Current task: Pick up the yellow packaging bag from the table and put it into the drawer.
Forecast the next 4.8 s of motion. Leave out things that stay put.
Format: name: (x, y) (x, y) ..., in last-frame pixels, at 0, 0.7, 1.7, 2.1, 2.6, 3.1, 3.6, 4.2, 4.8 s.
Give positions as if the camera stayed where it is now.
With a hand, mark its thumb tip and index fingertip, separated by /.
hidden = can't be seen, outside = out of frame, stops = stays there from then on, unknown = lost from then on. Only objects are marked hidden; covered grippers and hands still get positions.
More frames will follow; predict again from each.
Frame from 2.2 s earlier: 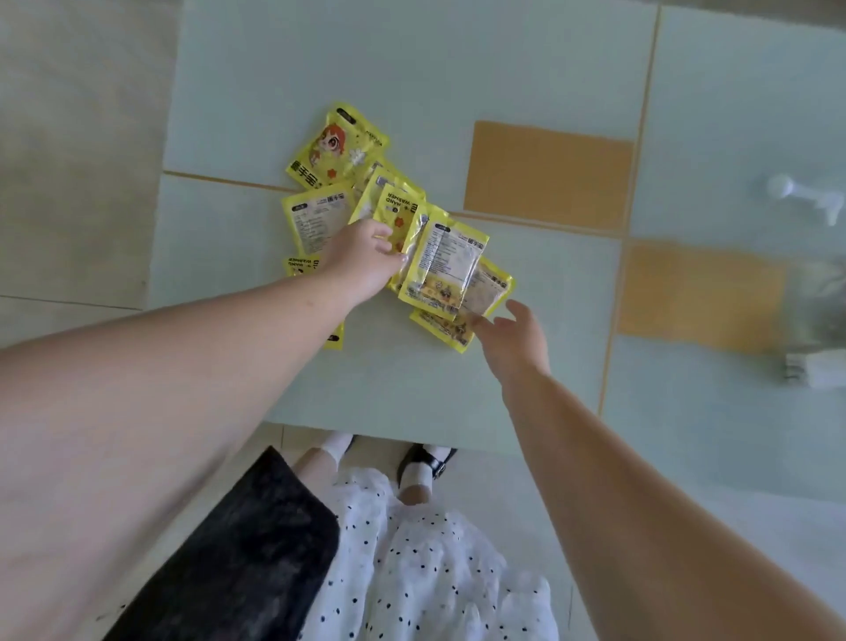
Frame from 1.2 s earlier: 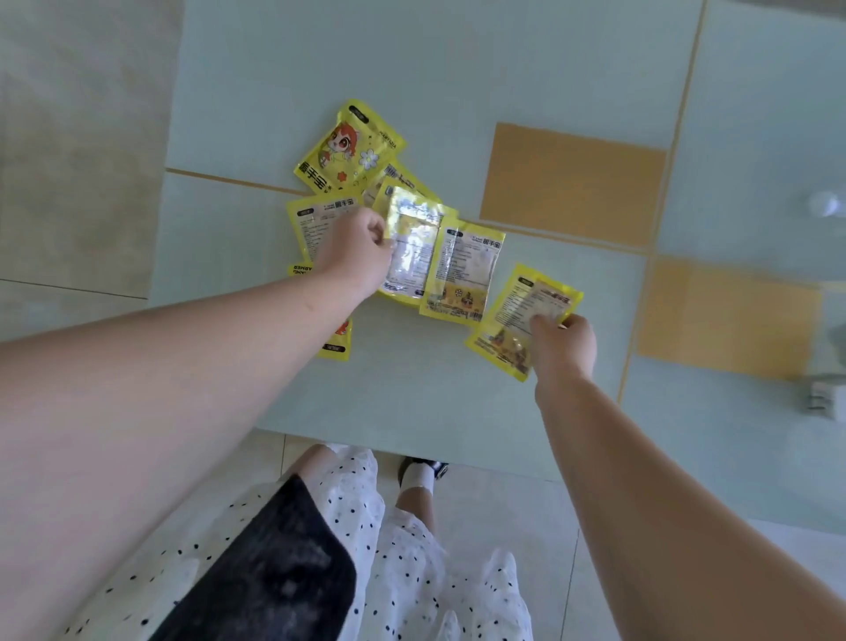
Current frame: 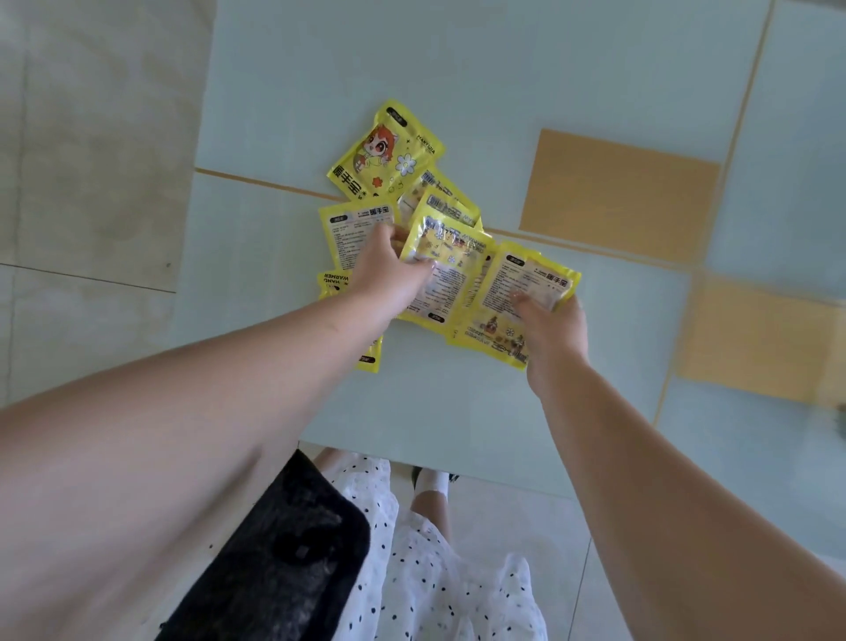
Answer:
bunch of yellow packets: (443, 268) (325, 240) (334, 217) (330, 215) (359, 212) (507, 352) outside outside outside
bunch of yellow packets: (517, 305) (438, 262) (441, 213) (453, 226) (490, 256) (636, 458) outside outside outside
left hand: (431, 252)/(413, 233) (318, 242)/(316, 232) (320, 225)/(321, 205) (319, 212)/(318, 200) (347, 212)/(349, 199) (503, 349)/(513, 342) outside outside outside
right hand: (515, 294)/(526, 279) (430, 253)/(439, 260) (432, 194)/(456, 202) (441, 205)/(462, 220) (482, 251)/(492, 240) (642, 453)/(646, 432) outside outside outside

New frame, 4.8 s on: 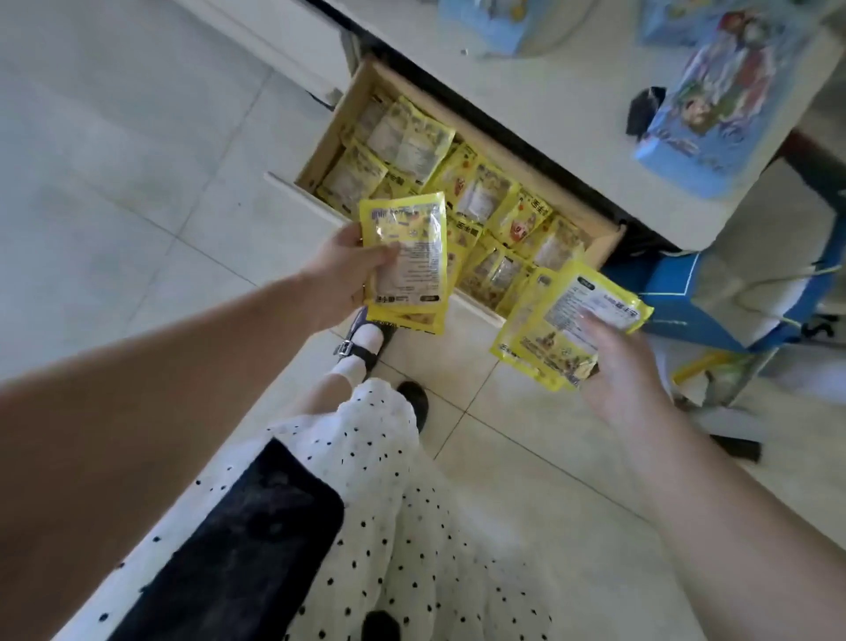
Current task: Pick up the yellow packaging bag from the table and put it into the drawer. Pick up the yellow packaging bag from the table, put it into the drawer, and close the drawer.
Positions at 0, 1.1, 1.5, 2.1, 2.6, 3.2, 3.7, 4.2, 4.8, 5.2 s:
bunch of yellow packets: (407, 258) (457, 234) (472, 260) (476, 263) (478, 267) (476, 261) hidden hidden hidden hidden
bunch of yellow packets: (572, 324) (510, 273) (519, 288) (523, 292) (519, 299) (511, 294) hidden hidden hidden hidden
left hand: (399, 248)/(396, 234) (457, 230)/(435, 223) (468, 258)/(472, 194) (467, 266)/(505, 228) (476, 273)/(512, 215) (468, 227)/(464, 200) (189, 337)/(170, 293) outside outside outside
right hand: (576, 309)/(576, 297) (509, 261)/(533, 268) (519, 280)/(530, 274) (540, 289)/(562, 251) (509, 277)/(516, 242) (503, 250)/(515, 220) (294, 313)/(299, 236) outside outside outside

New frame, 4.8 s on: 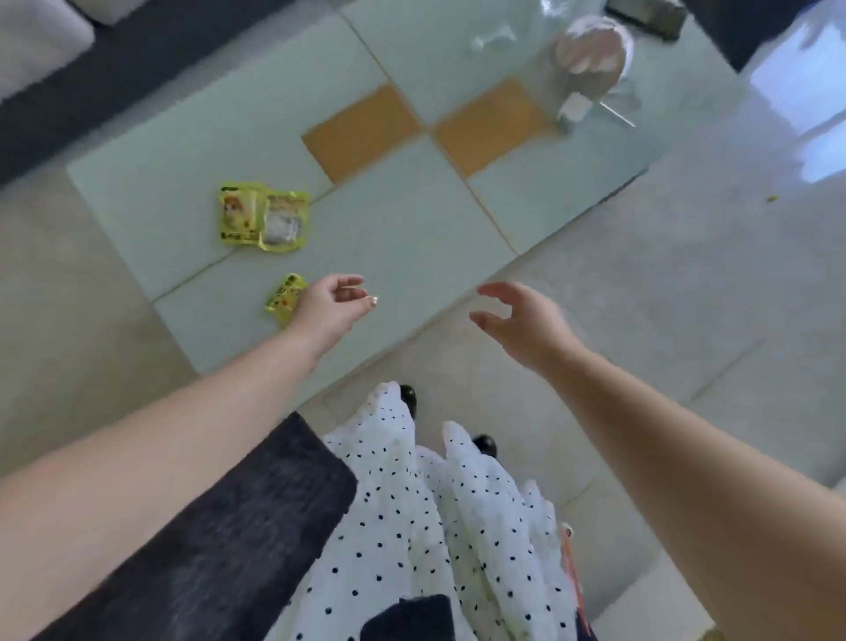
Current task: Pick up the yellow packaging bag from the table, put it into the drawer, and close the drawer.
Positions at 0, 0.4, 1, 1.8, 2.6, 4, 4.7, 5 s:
yellow cartoon-printed packets: (287, 299) (287, 299) (301, 308) (238, 223) (296, 210) (578, 584) outside outside
yellow packet with white label: (283, 221) (283, 221) (276, 223) (288, 167) (352, 165) outside outside outside
left hand: (375, 298)/(365, 282) (268, 302)/(257, 297) (303, 298)/(265, 323) (251, 219)/(226, 224) (309, 193)/(283, 207) (580, 582)/(589, 572) outside outside
right hand: (473, 309)/(478, 284) (354, 268)/(349, 259) (304, 218)/(274, 220) (277, 169)/(286, 169) (346, 166)/(351, 164) outside outside outside

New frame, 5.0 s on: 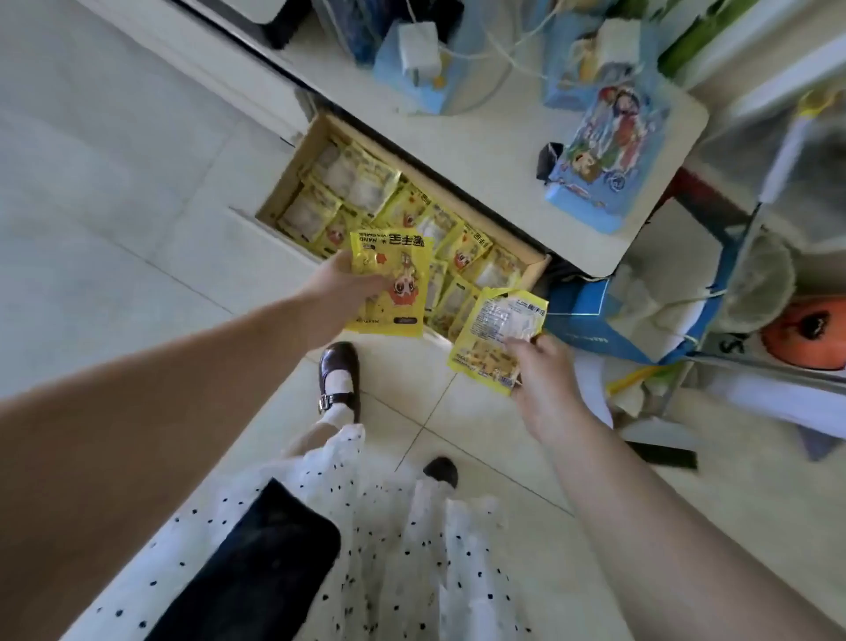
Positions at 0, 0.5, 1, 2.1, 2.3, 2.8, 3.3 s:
yellow cartoon-printed packets: (390, 282) (429, 243) (445, 235) (445, 238) (445, 238) hidden hidden
yellow packet with white label: (500, 337) (483, 271) (481, 260) (488, 269) (488, 269) hidden hidden
wooden drawer with white front: (394, 231) (394, 231) (394, 231) (411, 253) (417, 244) (432, 209) (441, 201)
left hand: (400, 280)/(386, 267) (432, 239)/(409, 221) (445, 234)/(423, 208) (375, 287)/(365, 293) (382, 276)/(372, 284) (424, 212)/(408, 229) (452, 154)/(429, 183)
right hand: (499, 342)/(499, 334) (488, 280)/(483, 280) (490, 265)/(494, 261) (425, 334)/(418, 330) (432, 323)/(429, 320) (471, 255)/(466, 263) (513, 199)/(495, 235)

